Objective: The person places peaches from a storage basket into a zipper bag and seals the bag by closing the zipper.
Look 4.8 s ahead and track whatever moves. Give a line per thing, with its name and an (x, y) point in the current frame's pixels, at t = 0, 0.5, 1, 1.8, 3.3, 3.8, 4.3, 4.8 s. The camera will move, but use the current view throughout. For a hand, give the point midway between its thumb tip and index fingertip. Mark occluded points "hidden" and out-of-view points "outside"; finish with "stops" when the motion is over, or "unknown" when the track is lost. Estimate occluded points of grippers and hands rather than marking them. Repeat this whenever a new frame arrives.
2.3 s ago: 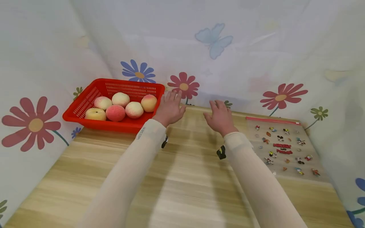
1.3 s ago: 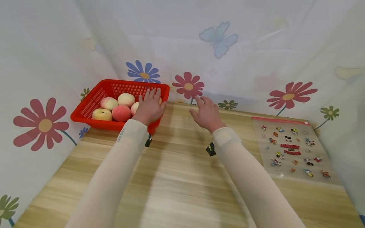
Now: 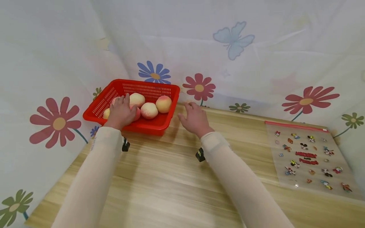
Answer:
red plastic basket of peaches: (134, 106) (134, 106) (134, 106) (134, 106) (142, 110) (148, 111) (153, 112) (158, 113)
left hand: (130, 101) (118, 102) (106, 103) (96, 108) (98, 111) (103, 110) (109, 111) (113, 113)
right hand: (178, 110) (173, 109) (168, 110) (162, 112) (173, 117) (178, 118) (183, 119) (189, 120)

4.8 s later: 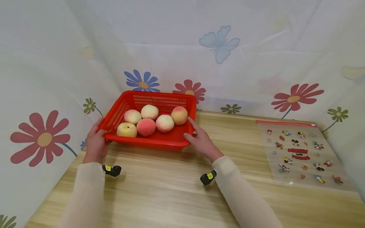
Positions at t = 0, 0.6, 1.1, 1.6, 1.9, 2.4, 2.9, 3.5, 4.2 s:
red plastic basket of peaches: (149, 120) (157, 120) (163, 121) (168, 122) (170, 122) (174, 122) (177, 122) (181, 123) (186, 123)
left hand: (103, 122) (111, 123) (118, 123) (122, 124) (125, 124) (129, 124) (131, 125) (135, 125) (140, 126)
right hand: (182, 125) (190, 126) (198, 126) (204, 127) (207, 126) (211, 127) (215, 128) (219, 129) (224, 130)

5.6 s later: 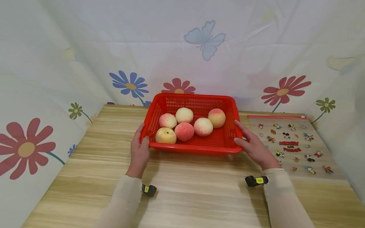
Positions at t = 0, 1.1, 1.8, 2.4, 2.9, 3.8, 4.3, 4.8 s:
left hand: (143, 128) (147, 119) stops
right hand: (229, 129) (229, 129) (245, 122) (270, 126) (276, 136) (274, 146) (273, 149) (278, 142)

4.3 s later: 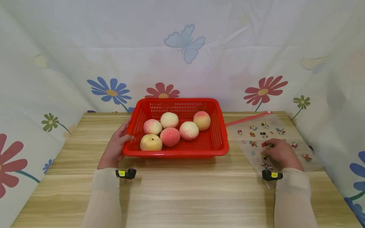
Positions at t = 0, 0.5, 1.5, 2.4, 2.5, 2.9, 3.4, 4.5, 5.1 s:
right hand: (258, 147) (262, 140) (258, 148) (257, 148) (258, 147) (258, 147) (259, 145) (253, 146) (255, 141)

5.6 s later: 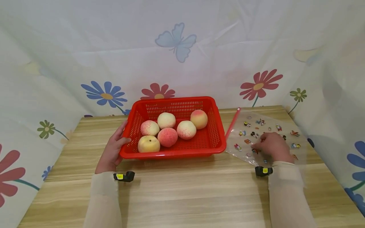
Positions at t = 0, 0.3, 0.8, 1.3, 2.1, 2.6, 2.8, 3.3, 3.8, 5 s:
right hand: (250, 144) (251, 143) (251, 142) (254, 143) (252, 138) (252, 142) (253, 141) (253, 139) (253, 138) (240, 130)

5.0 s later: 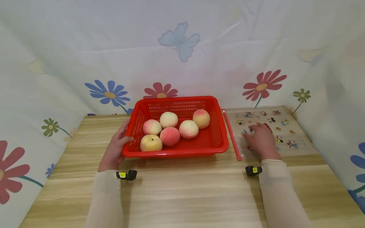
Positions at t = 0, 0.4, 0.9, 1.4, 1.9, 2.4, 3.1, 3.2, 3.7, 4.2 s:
right hand: (242, 131) (231, 129) (227, 130) (226, 131) (228, 130) (228, 130) (234, 127) (235, 127) (237, 125) (239, 123)

